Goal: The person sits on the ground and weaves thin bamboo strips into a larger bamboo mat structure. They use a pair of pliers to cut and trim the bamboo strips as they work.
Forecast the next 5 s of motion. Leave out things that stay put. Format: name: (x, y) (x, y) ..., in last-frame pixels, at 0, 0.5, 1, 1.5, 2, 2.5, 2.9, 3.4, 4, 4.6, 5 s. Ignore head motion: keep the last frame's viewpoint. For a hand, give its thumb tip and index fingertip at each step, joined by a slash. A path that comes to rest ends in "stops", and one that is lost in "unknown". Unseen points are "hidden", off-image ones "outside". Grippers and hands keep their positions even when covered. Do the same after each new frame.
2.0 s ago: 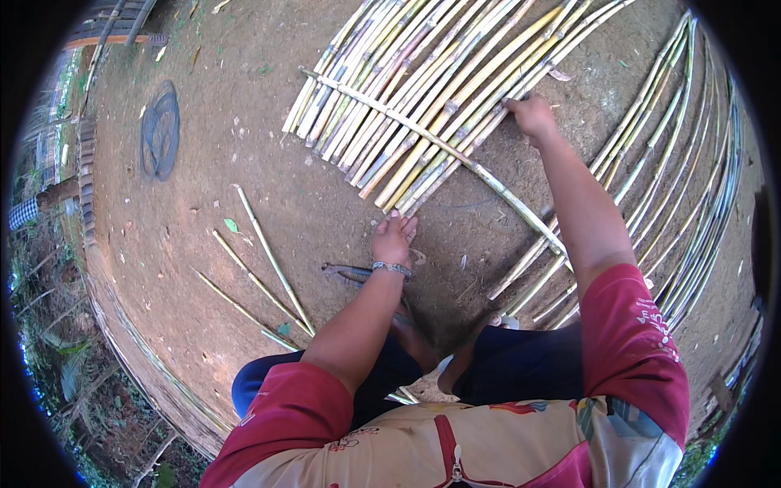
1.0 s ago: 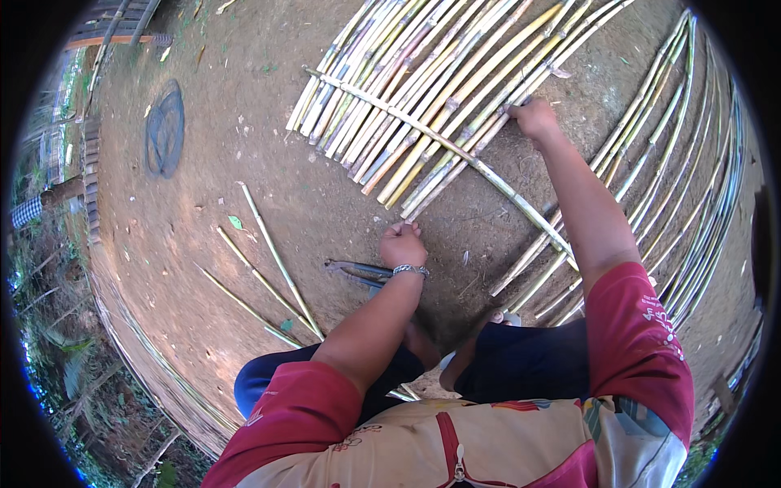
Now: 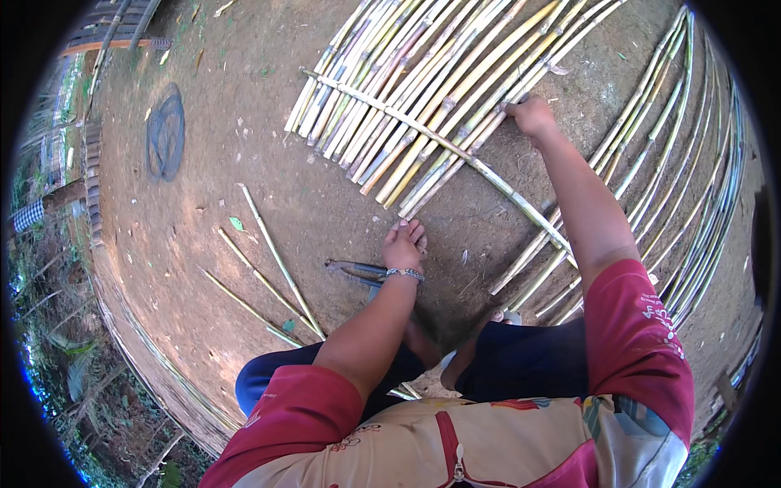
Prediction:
long pale bamboo pole: (519, 99) (519, 98) (517, 94) (522, 85) (525, 81) (526, 69) (521, 65) (526, 63) (518, 55) (525, 64) (531, 66)
long pale bamboo pole: (511, 94) (511, 94) (510, 90) (517, 81) (519, 76) (520, 64) (516, 59) (521, 57) (513, 50) (518, 57) (522, 60)
yellow-green bamboo pole: (502, 89) (502, 89) (502, 89) (502, 89) (503, 76) (509, 66) (504, 64) (505, 62) (498, 54) (505, 61) (512, 66)
left hand: (402, 221)/(405, 221) (431, 231)/(436, 230) (401, 202)/(405, 205) (395, 211)/(398, 213) (407, 201)/(370, 181) unknown
right hand: (502, 105)/(513, 105) (503, 106)/(514, 105) (504, 104)/(517, 97) (496, 105)/(506, 95) (496, 98)/(504, 97) (496, 76)/(498, 79) (490, 72)/(490, 74) (489, 72)/(487, 72) (483, 69)/(483, 68) (498, 76)/(494, 68) (501, 79)/(498, 73)

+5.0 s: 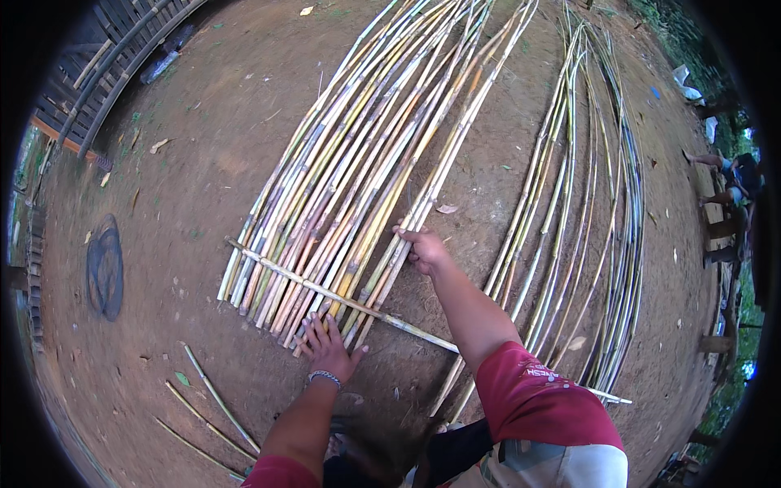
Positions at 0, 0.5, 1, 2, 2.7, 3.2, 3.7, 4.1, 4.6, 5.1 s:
long pale bamboo pole: (423, 215) (420, 221) (419, 207) (431, 208) (422, 215) (409, 225) (393, 252) (393, 252) (391, 260) (401, 253)
long pale bamboo pole: (415, 212) (405, 216) (408, 201) (423, 202) (415, 211) (402, 221) (404, 232) stops
yellow-green bamboo pole: (409, 211) (401, 211) (402, 196) (412, 196) (405, 208) (392, 219) (392, 231) stops
left hand: (365, 348)/(324, 317) (363, 348)/(326, 315) (361, 346)/(337, 314) (368, 352)/(340, 312) (369, 352)/(342, 313) (357, 349)/(333, 322) (372, 363)/(339, 343) (372, 347)/(364, 343) (342, 359)/(348, 370) (339, 343)/(334, 352)
right hand: (399, 230)/(397, 223) (405, 224)/(426, 221) (410, 199)/(412, 200) (414, 211)/(415, 191) (411, 215)/(404, 195) (388, 235)/(391, 205) (435, 308)/(426, 302) (458, 337)/(438, 332) (471, 361)/(454, 352) (472, 353)/(460, 344)

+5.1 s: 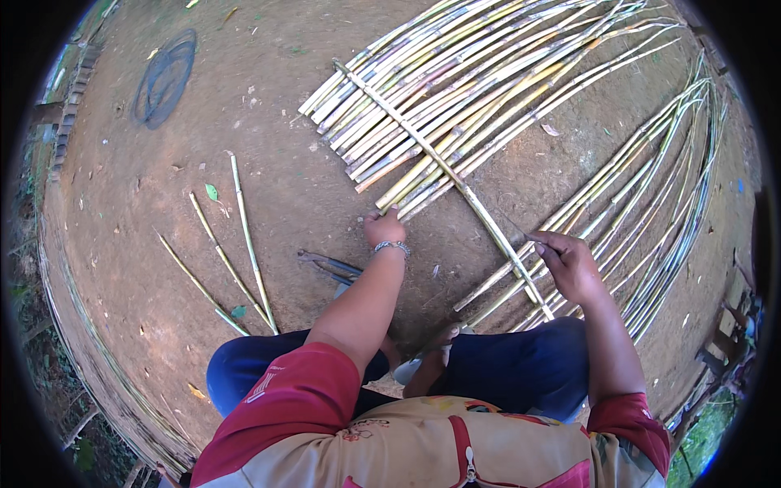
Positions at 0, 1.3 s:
long pale bamboo pole: (528, 122) (557, 99)
left hand: (393, 203)/(383, 211) (390, 227)/(397, 240)
right hand: (540, 249)/(531, 237) (486, 282)/(473, 271)

